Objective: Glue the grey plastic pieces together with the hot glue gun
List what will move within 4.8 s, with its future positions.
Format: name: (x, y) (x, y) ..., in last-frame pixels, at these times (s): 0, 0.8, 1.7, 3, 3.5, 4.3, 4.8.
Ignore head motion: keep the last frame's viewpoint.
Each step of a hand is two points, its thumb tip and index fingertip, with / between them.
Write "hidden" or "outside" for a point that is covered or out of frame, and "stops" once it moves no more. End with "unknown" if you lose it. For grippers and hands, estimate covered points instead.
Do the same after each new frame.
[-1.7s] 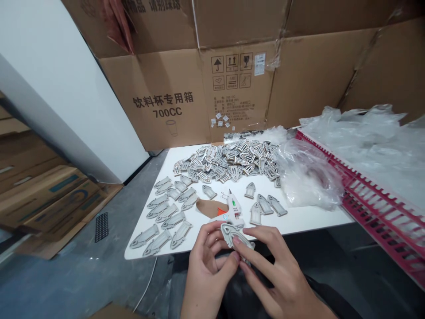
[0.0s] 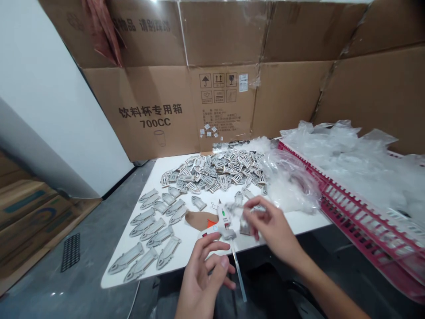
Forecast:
grey fish-shaped plastic piece: (238, 211) (229, 267) (227, 261) (231, 254) (232, 256) (226, 262) (224, 261)
left hand: (227, 251)/(221, 238) (232, 256)/(228, 260) (232, 252)/(230, 253) (237, 257)/(234, 255) (233, 255)/(229, 252) (228, 256)/(226, 259) (227, 252)/(226, 255)
right hand: (243, 211)/(244, 212) (292, 188)/(297, 188) (237, 259)/(237, 260) (244, 254)/(236, 253) (236, 253)/(237, 251) (233, 260)/(231, 260) (233, 274)/(226, 259)

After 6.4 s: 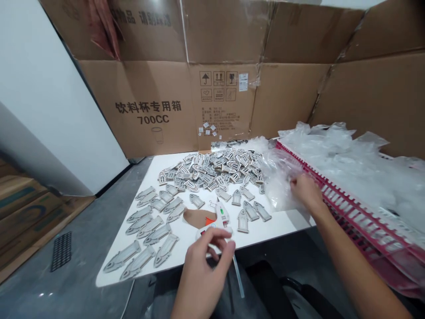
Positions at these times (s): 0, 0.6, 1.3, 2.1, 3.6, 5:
grey fish-shaped plastic piece: hidden (217, 171) (238, 265) (240, 275) (233, 252) (239, 254)
left hand: (231, 235)/(231, 235) (227, 175)/(222, 171) (236, 257)/(226, 257) (237, 266)/(229, 264) (240, 252)/(229, 246) (243, 251)/(237, 247)
right hand: (288, 182)/(291, 183) (288, 189)/(289, 187) (284, 189)/(287, 186) (296, 186)/(293, 182) (247, 262)/(246, 265) (241, 252)/(245, 255)

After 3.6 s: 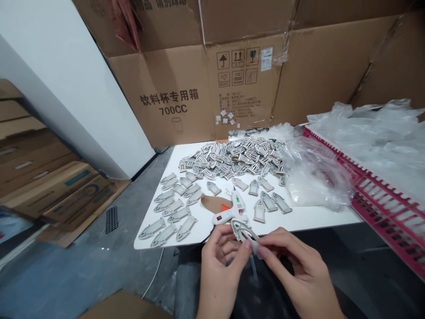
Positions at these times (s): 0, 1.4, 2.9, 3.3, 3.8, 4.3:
grey fish-shaped plastic piece: (246, 237) (253, 240) (259, 224) (277, 223) (280, 223) (227, 259)
left hand: (253, 239)/(242, 232) (256, 238)/(251, 234) (250, 239)/(243, 223) (252, 243)/(252, 240) (241, 241)/(240, 238) (232, 254)/(232, 252)
right hand: (260, 249)/(259, 251) (254, 239)/(258, 242) (276, 236)/(268, 231) (283, 231)/(278, 226) (288, 236)/(284, 230) (239, 275)/(231, 266)

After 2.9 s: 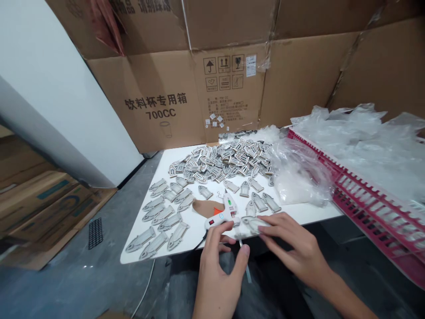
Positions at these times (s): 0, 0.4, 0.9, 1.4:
grey fish-shaped plastic piece: (251, 227) (268, 223) (270, 224) (220, 265)
left hand: (242, 243)/(235, 226) (244, 247)/(244, 243) (234, 245)/(233, 242) (225, 260)/(225, 258)
right hand: (267, 237)/(259, 233) (274, 231)/(270, 227) (279, 236)/(274, 230) (233, 281)/(225, 272)

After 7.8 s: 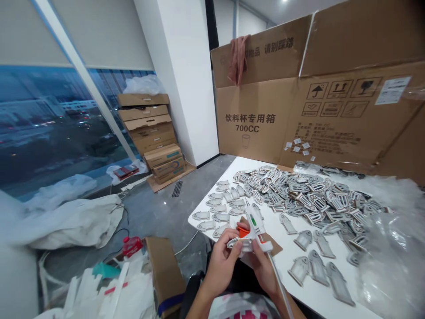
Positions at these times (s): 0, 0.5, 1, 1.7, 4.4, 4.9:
grey fish-shaped plastic piece: (239, 244) (218, 227) (218, 223) (217, 222) (223, 224) (217, 225)
white hot glue gun: (256, 232) (264, 234) (261, 240) (257, 246) (254, 248) (264, 238)
left hand: (244, 240)/(244, 244) (222, 222)/(220, 220) (223, 222)/(218, 218) (218, 223)/(215, 220) (224, 225)/(220, 224) (220, 224)/(218, 220)
right hand: (251, 238)/(242, 226) (257, 230)/(249, 238) (254, 237)/(242, 247) (243, 249)/(239, 258) (244, 247)/(244, 260) (254, 240)/(248, 241)

